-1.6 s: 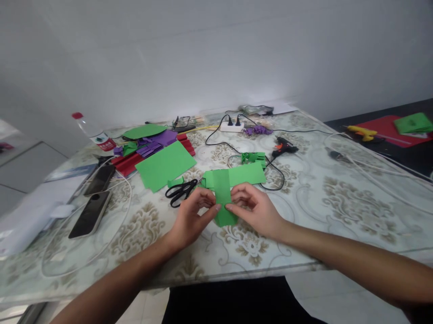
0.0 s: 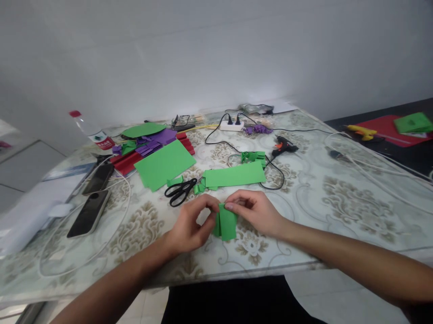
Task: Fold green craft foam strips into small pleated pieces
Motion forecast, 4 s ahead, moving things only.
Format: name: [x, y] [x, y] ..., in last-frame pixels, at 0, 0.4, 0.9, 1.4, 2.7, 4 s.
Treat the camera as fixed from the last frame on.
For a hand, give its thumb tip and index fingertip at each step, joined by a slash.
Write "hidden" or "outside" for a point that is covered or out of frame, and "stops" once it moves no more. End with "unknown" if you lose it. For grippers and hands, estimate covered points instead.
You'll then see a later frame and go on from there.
green craft foam strips: [225, 221] [225, 217] [227, 217] [230, 216] [223, 196] [219, 202]
left hand: [215, 215]/[220, 213] [218, 208]/[219, 210] [216, 206]/[216, 211] [218, 207]/[217, 210] [222, 209]/[222, 200] [226, 216]/[225, 210]
right hand: [225, 206]/[226, 208] [225, 206]/[227, 205] [229, 201]/[225, 197] [229, 202]/[234, 195] [228, 207]/[227, 197] [230, 206]/[225, 202]

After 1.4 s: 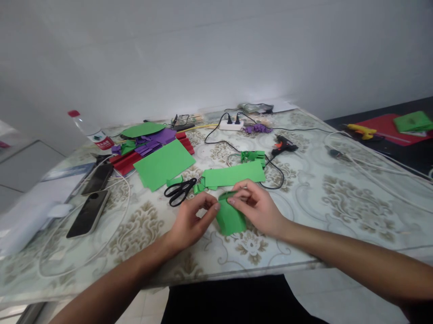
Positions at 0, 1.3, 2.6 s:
green craft foam strips: [230, 215] [223, 196] [218, 202]
left hand: [218, 206]/[216, 209] [222, 208]/[222, 199] [226, 215]/[225, 209]
right hand: [229, 201]/[234, 194] [228, 206]/[227, 196] [229, 205]/[224, 201]

